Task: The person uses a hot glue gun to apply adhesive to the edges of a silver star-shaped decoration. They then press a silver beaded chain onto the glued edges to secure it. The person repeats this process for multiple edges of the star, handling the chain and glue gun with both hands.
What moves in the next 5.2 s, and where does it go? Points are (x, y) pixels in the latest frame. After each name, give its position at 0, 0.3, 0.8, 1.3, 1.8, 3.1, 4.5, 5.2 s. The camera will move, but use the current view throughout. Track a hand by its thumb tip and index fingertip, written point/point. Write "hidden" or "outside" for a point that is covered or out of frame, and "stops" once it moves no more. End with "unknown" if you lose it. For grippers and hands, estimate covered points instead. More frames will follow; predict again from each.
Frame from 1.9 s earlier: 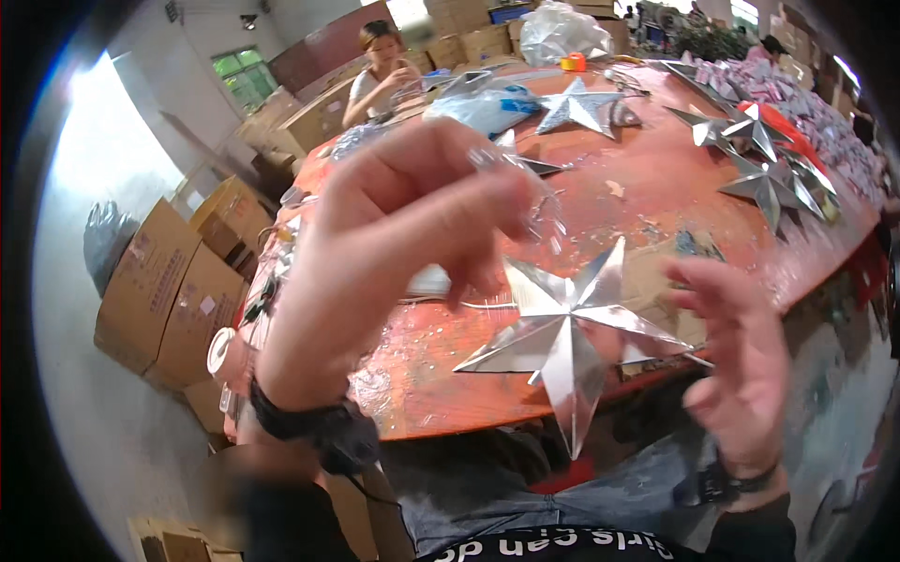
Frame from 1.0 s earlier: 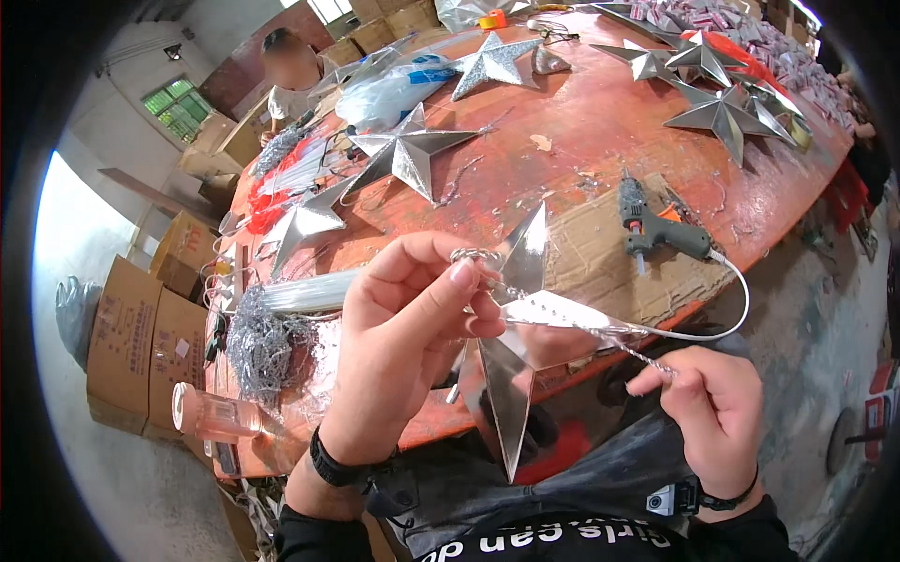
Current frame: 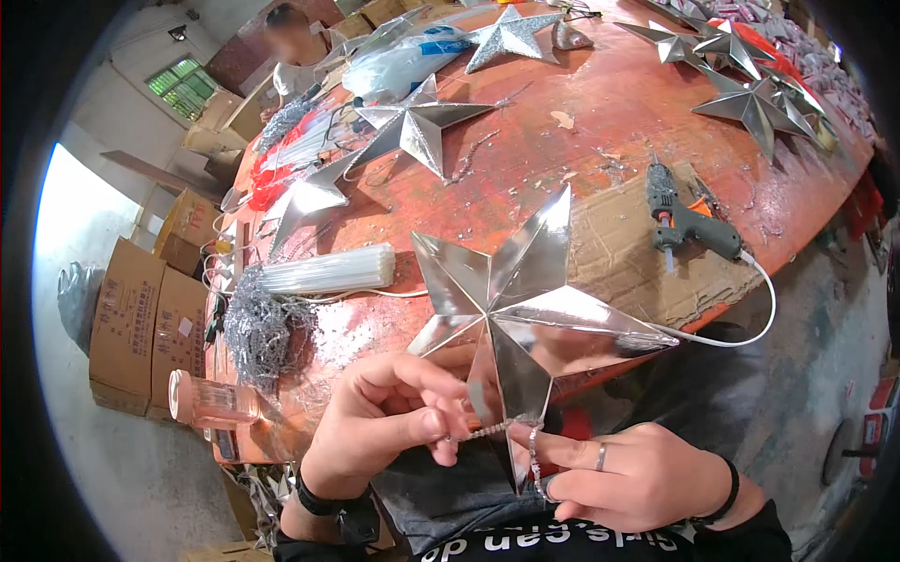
silver beaded chain: (517, 424) (499, 451) (541, 402) (592, 361) (598, 356) (579, 355) (559, 345) (559, 336)
left hand: (435, 423)/(450, 387) (396, 434)/(409, 344) (406, 317)/(404, 279) (477, 326)/(456, 279) (480, 324)/(465, 260) (480, 365)/(479, 316) stops
right hand: (557, 515)/(574, 492) (576, 505)/(588, 493) (642, 479)/(639, 473) (699, 412)/(691, 420) (710, 396)/(695, 410) (687, 377)/(696, 397) (671, 397)/(646, 363) (606, 436)/(623, 327)

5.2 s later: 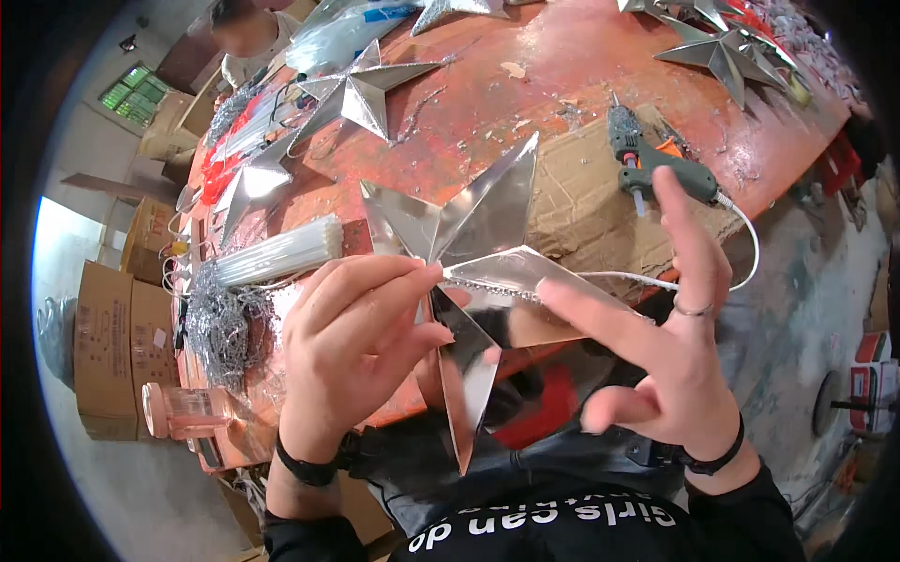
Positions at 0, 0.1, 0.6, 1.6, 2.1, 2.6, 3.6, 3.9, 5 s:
large mirrored silver star: (436, 270) (446, 270) (464, 268) stops
gray hot glue gun: (655, 163) (655, 163) (652, 157) (573, 331) (588, 321) (585, 382) (604, 472) (612, 481) (709, 138)
silver beaded chain: (523, 294) (547, 287) stops
left hand: (443, 336)/(429, 276) (429, 329)/(422, 275) (268, 224)/(279, 204) (293, 235)/(302, 227) (302, 235)/(308, 222) (306, 232)/(313, 213) (318, 218)/(319, 210) (326, 219)/(322, 214) (307, 238)/(293, 229)
right hand: (587, 404)/(594, 276) (710, 291)/(681, 234) (672, 191)/(659, 147) (603, 469)/(633, 293) (605, 421)/(631, 292) (594, 495)/(633, 327) (622, 490)/(651, 402) (643, 456)/(641, 416) (700, 164)/(718, 137)

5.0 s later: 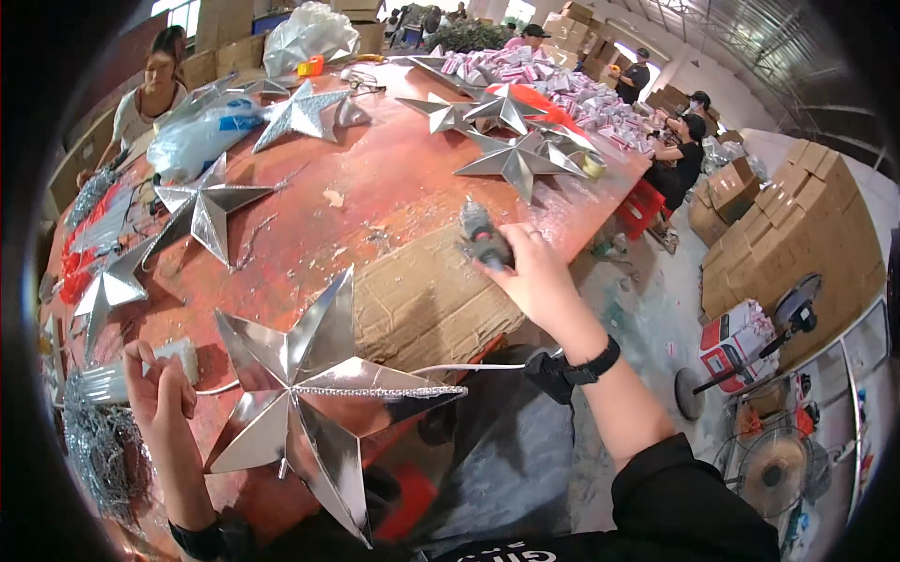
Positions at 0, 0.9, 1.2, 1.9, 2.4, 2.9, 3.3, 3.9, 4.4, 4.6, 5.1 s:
large mirrored silver star: (292, 389) (294, 360) (318, 356) (314, 395) (314, 395) (314, 395) (314, 395) (314, 395) (320, 391) (316, 395) (293, 393)
gray hot glue gun: (487, 240) (476, 260) stops
silver beaded chain: hidden hidden hidden hidden hidden (57, 326) hidden (487, 405) (432, 398) (409, 428) (358, 468)
left hand: (166, 363)/(154, 353) (225, 388)/(195, 351) (224, 394)/(184, 345) (218, 485)/(217, 472) (142, 449)/(141, 446) unknown
right hand: (480, 264)/(495, 238) (420, 314)/(393, 256) (433, 275)/(420, 202) (594, 331)/(591, 320) (575, 344)/(568, 346) (568, 365)/(568, 377) (498, 416)/(501, 415) (515, 445)/(413, 316) (515, 390)/(502, 421) (477, 439)/(474, 446) (434, 503)/(431, 495)

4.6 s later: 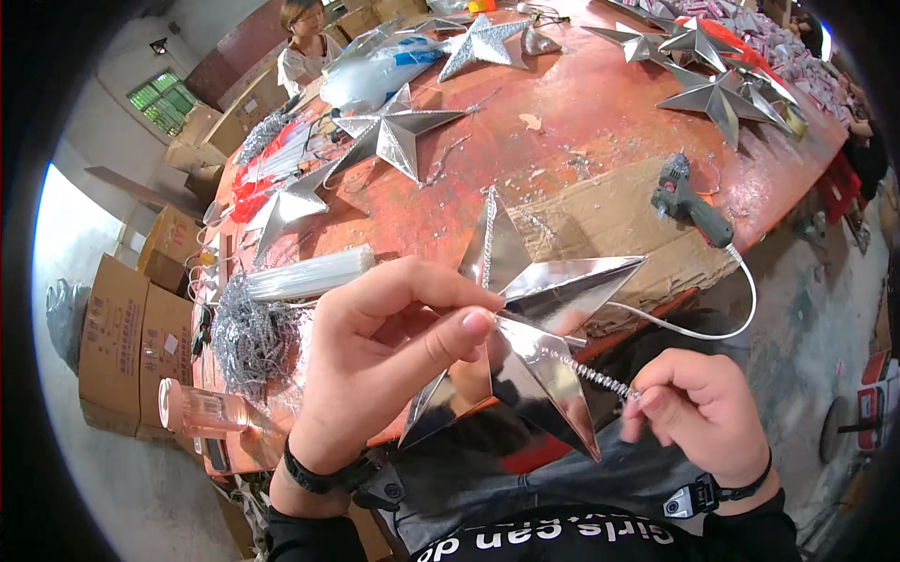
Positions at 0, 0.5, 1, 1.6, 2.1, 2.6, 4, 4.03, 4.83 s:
large mirrored silver star: (492, 309) (470, 304) stops
silver beaded chain: (577, 367) (510, 395) (523, 398) (571, 314) (568, 316) (561, 315) stops
left hand: (481, 315)/(483, 309) (433, 336)/(449, 318) (416, 382)/(434, 373) (467, 307)/(471, 251) (447, 320)/(460, 278) (465, 348)/(473, 301) (461, 344)/(475, 306) stops
right hand: (641, 400)/(634, 407) (568, 454)/(570, 444) (606, 410)/(605, 417) (664, 322)/(664, 330) (668, 311)/(669, 282) (656, 315)/(654, 281) (656, 340)/(625, 315) (655, 341)/(626, 317) (610, 353)/(580, 321)

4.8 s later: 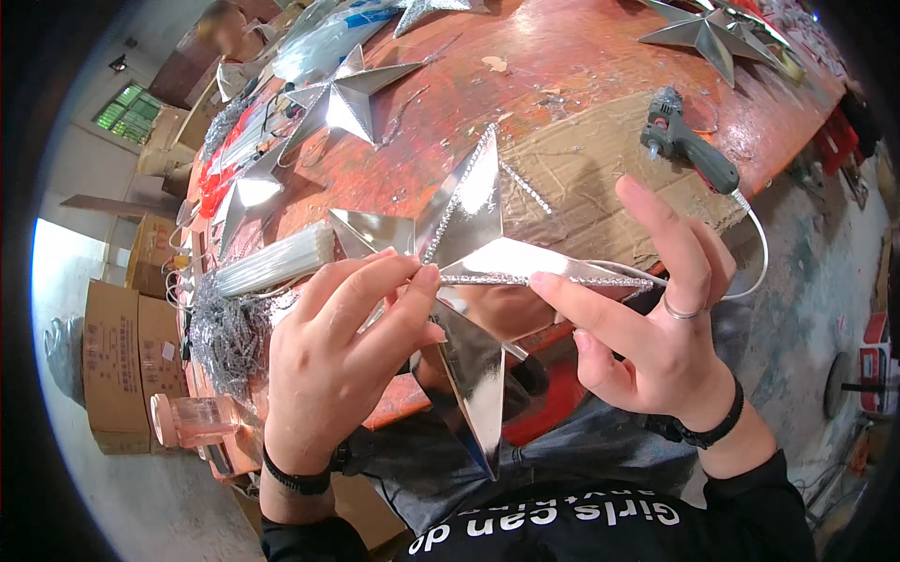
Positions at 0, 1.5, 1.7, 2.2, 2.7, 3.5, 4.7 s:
gray hot glue gun: (685, 142) (687, 140) (734, 75) (612, 325) (565, 309) (558, 408) (601, 486)
left hand: (423, 325)/(434, 284) (266, 271)/(273, 264) (274, 275)/(284, 269) (306, 282)/(296, 295) (303, 279)/(312, 270) (317, 285)/(311, 286) (309, 277)/(307, 268)
right hand: (601, 327)/(561, 289) (694, 171)/(702, 135) (728, 121)/(738, 94) (643, 491)/(639, 271) (610, 471)/(623, 268) (612, 494)/(635, 335) (645, 505)/(674, 399)

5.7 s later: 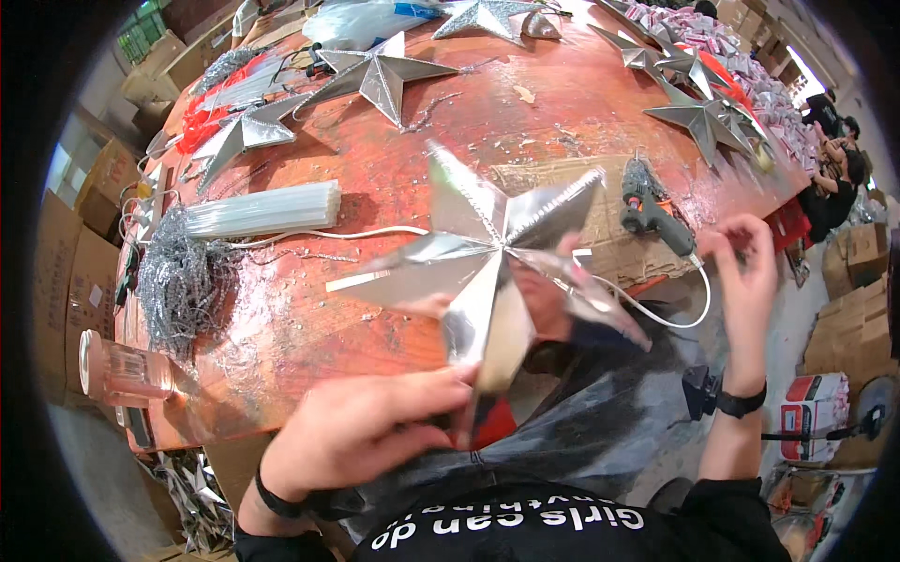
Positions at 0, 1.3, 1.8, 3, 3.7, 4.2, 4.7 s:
silver beaded chain: hidden (322, 183) (598, 403) (602, 291) (606, 293) (576, 310) (596, 294)
left hand: (446, 443)/(463, 394) (297, 238)/(294, 230) (543, 394)/(544, 371) (463, 241)/(475, 221) (485, 260)/(477, 210) (485, 242)/(476, 208) (474, 309)/(499, 254)
right hand: (719, 237)/(725, 224) (779, 362)/(764, 348) (572, 449)/(582, 312) (711, 300)/(694, 331) (727, 301)/(706, 335) (726, 304)/(704, 336) (698, 324)/(698, 337)

